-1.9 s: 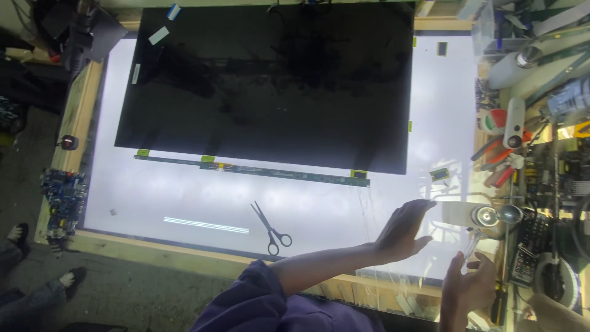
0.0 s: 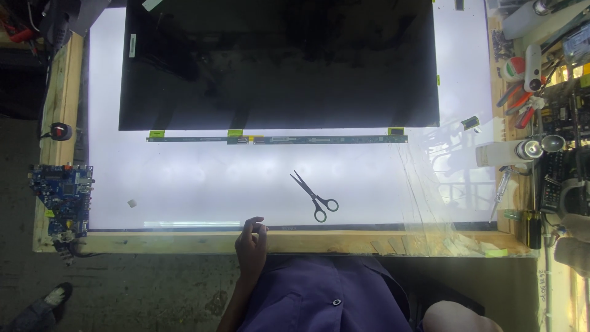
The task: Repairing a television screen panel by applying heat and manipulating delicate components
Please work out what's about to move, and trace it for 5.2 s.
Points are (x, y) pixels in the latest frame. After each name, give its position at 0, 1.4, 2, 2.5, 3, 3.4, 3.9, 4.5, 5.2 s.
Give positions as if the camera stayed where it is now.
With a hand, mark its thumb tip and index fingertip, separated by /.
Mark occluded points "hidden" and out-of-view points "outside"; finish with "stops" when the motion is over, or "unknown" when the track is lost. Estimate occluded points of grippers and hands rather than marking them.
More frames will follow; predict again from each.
black-and-green handled scissors: (315, 198) (379, 197) (456, 206) (456, 206) (456, 206) (456, 206) (456, 206) (456, 206) hidden
black TV screen panel with circuit strip: (279, 63) (279, 63) (279, 63) (279, 63) (279, 63) (279, 63) (279, 63) (279, 63) (302, 63)
left hand: (261, 228)/(263, 222) (268, 213)/(276, 205) (399, 231)/(407, 224) (402, 213)/(409, 201) (348, 192)/(350, 188) (349, 189)/(353, 186) (350, 189)/(354, 187) (353, 185)/(357, 183) (289, 133)/(274, 114)

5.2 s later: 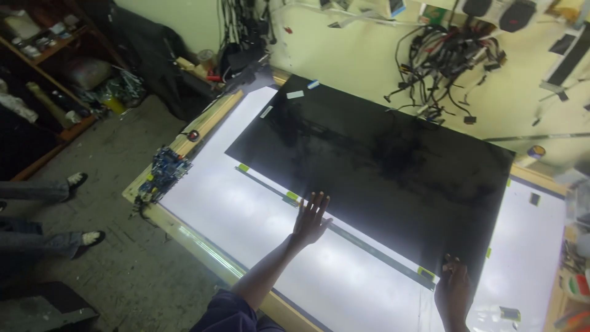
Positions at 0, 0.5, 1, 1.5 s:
black TV screen panel with circuit strip: (373, 175) (374, 170) (366, 173) (367, 187)
left hand: (332, 218)/(328, 197) (331, 220)/(323, 198) (327, 227)/(319, 203) (312, 240)/(303, 214)
right hand: (449, 270)/(446, 267) (439, 267)/(436, 267) (434, 272)/(435, 266) (427, 286)/(424, 274)

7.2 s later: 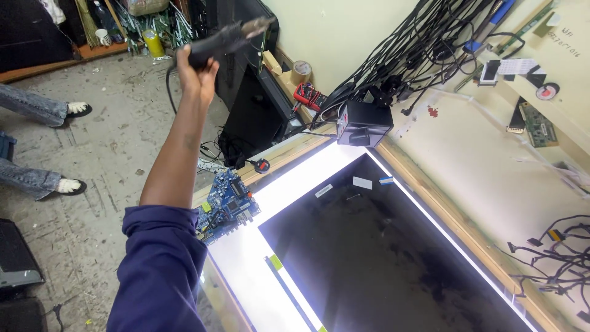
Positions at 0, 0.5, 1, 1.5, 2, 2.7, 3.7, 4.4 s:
black hot air gun: (224, 41) (338, 142) outside outside outside outside outside outside

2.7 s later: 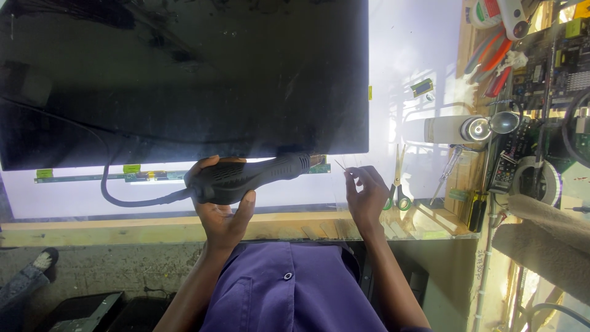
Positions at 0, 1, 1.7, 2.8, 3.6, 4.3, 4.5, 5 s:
black hot air gun: (254, 175) (268, 176) (276, 174) stops
left hand: (253, 191)/(213, 160) (271, 190)/(235, 158) (280, 188)/(250, 155) stops

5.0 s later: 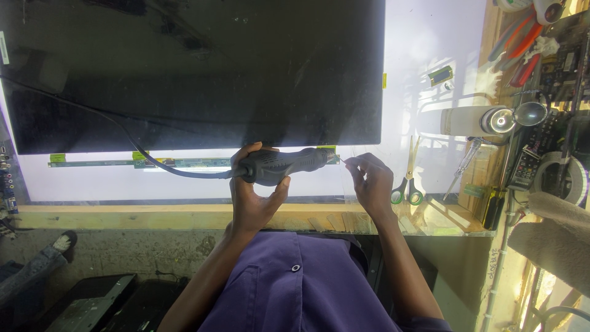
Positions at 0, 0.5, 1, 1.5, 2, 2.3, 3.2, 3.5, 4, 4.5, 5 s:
left hand: (287, 178)/(256, 145) (286, 179)/(255, 146) (285, 179)/(255, 147) (283, 180)/(253, 147) (283, 181)/(252, 147) (282, 182)/(251, 148) (281, 182)/(249, 149) stops

